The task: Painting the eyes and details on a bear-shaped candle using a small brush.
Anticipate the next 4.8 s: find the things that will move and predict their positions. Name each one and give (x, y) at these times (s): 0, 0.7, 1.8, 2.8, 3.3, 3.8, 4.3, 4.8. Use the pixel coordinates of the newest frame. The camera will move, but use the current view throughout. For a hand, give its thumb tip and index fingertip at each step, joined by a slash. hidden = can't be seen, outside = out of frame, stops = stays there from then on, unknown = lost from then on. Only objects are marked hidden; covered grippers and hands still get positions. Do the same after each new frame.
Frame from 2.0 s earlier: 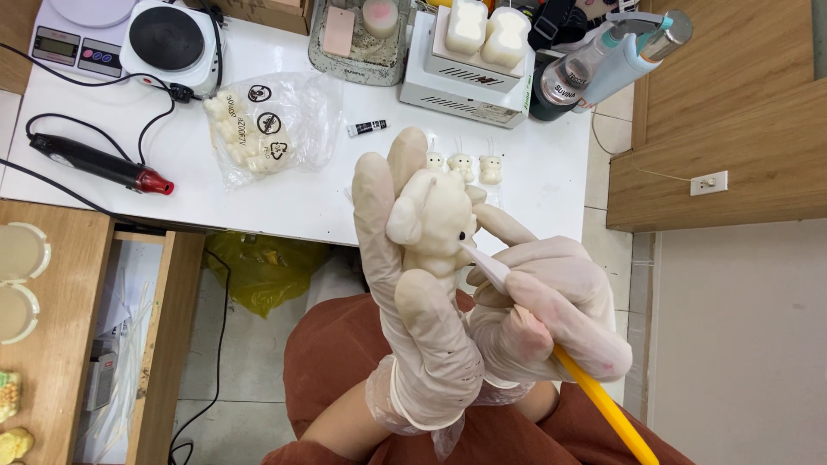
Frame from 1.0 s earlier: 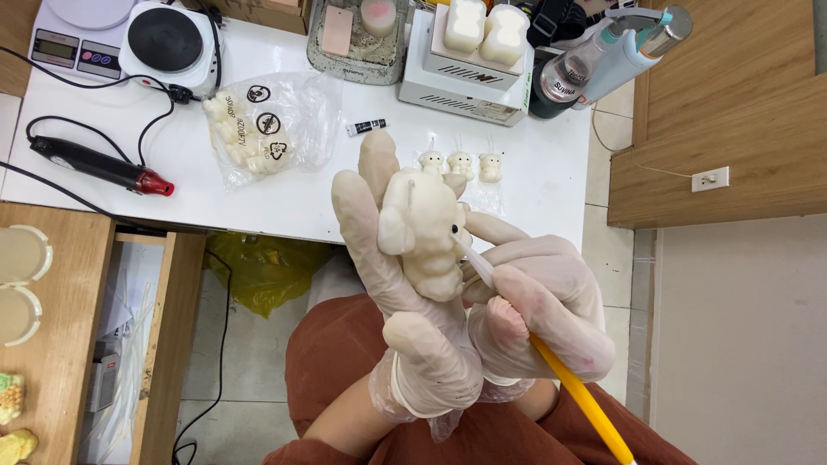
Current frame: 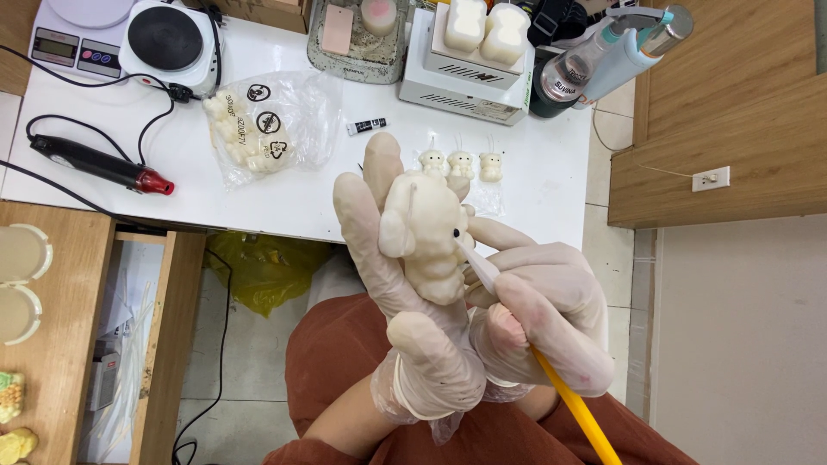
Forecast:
cream bear-shaped candle: (428, 235) (427, 235) (429, 235) (428, 234) (429, 233) (430, 205) (440, 202) (439, 203)
yellow sculpting tool with white tips: (558, 384) (557, 386) (558, 386) (557, 382) (557, 379) (606, 381) (570, 370) (578, 354)
left hand: (397, 341)/(339, 185) (394, 346)/(336, 188) (398, 330)/(343, 183) (399, 329)/(345, 182) (397, 326)/(341, 178) (341, 240)/(384, 133) (344, 199)/(416, 110) (367, 224)/(413, 116)
right hand: (498, 339)/(484, 300) (493, 295)/(482, 295) (490, 325)/(476, 300) (489, 327)/(477, 299) (491, 328)/(481, 298) (539, 348)/(516, 285) (504, 323)/(505, 319) (486, 282)/(489, 288)

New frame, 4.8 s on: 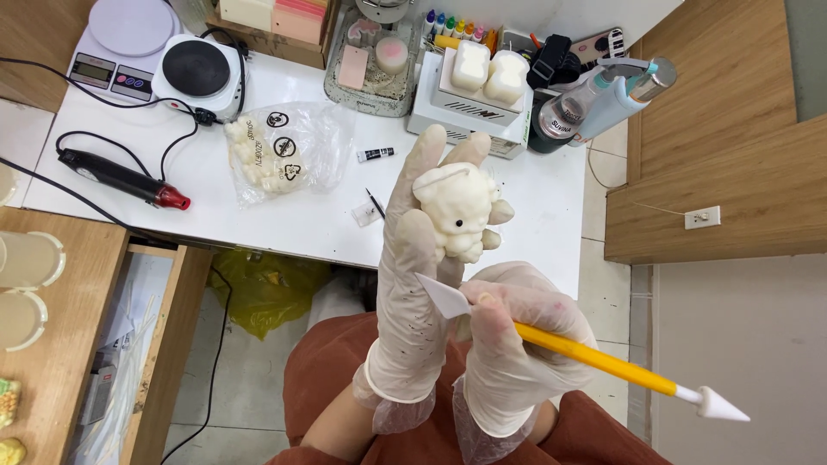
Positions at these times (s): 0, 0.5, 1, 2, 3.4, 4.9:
cream bear-shaped candle: (456, 211) (471, 232) (471, 233) (476, 238) (471, 234) (466, 228)
yellow sculpting tool with white tips: (581, 354) (633, 383) (618, 382) (625, 372) (625, 380) (626, 384)
left hand: (398, 222)/(433, 136) (387, 216)/(453, 149) (403, 234)/(458, 160) (412, 236)/(460, 163) (406, 244)/(448, 156) (406, 242)/(427, 158)
right hand: (496, 287)/(498, 293) (597, 342)/(601, 311) (597, 328)/(577, 306) (584, 325)/(548, 302) (577, 317)/(571, 301) (566, 316)/(541, 297)

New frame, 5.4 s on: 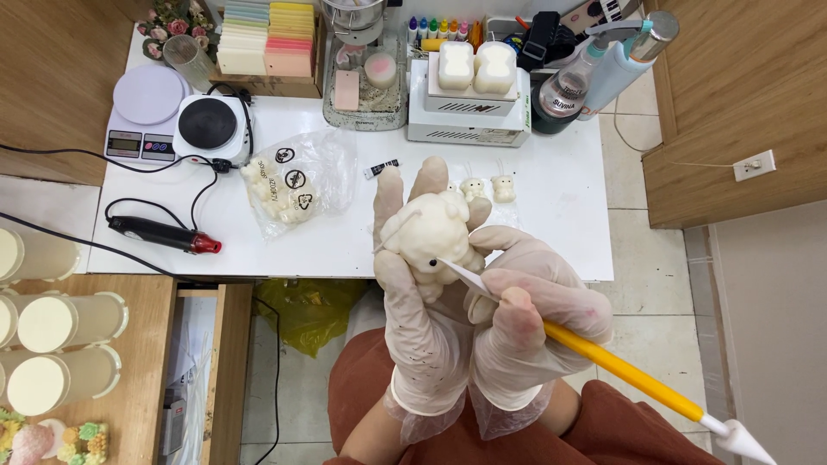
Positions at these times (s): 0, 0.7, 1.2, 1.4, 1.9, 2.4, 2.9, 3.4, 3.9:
right hand: (520, 303)/(515, 287) (519, 308)/(508, 294) (519, 309)/(497, 299) (513, 304)/(498, 292) (516, 303)/(511, 294) (515, 303)/(507, 293) (516, 301)/(510, 293) (513, 296)/(511, 291) (516, 299)/(509, 286)

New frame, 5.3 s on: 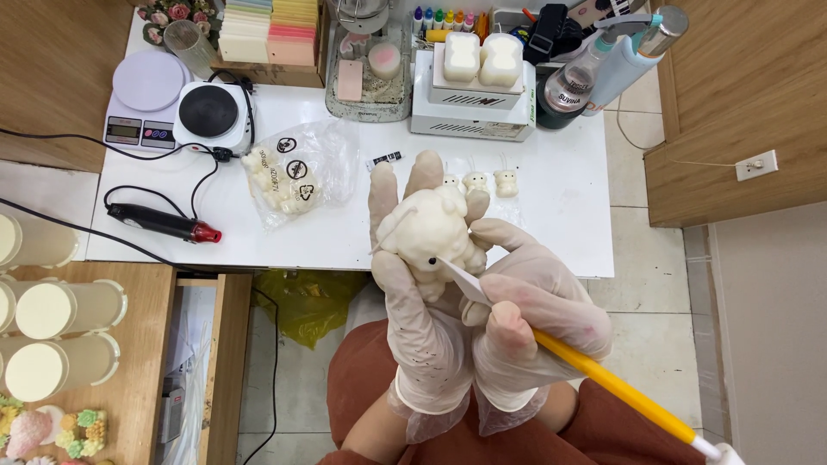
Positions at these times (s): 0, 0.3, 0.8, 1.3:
right hand: (503, 318)/(478, 296) (508, 331)/(481, 298) (513, 332)/(479, 294) (508, 325)/(484, 289)

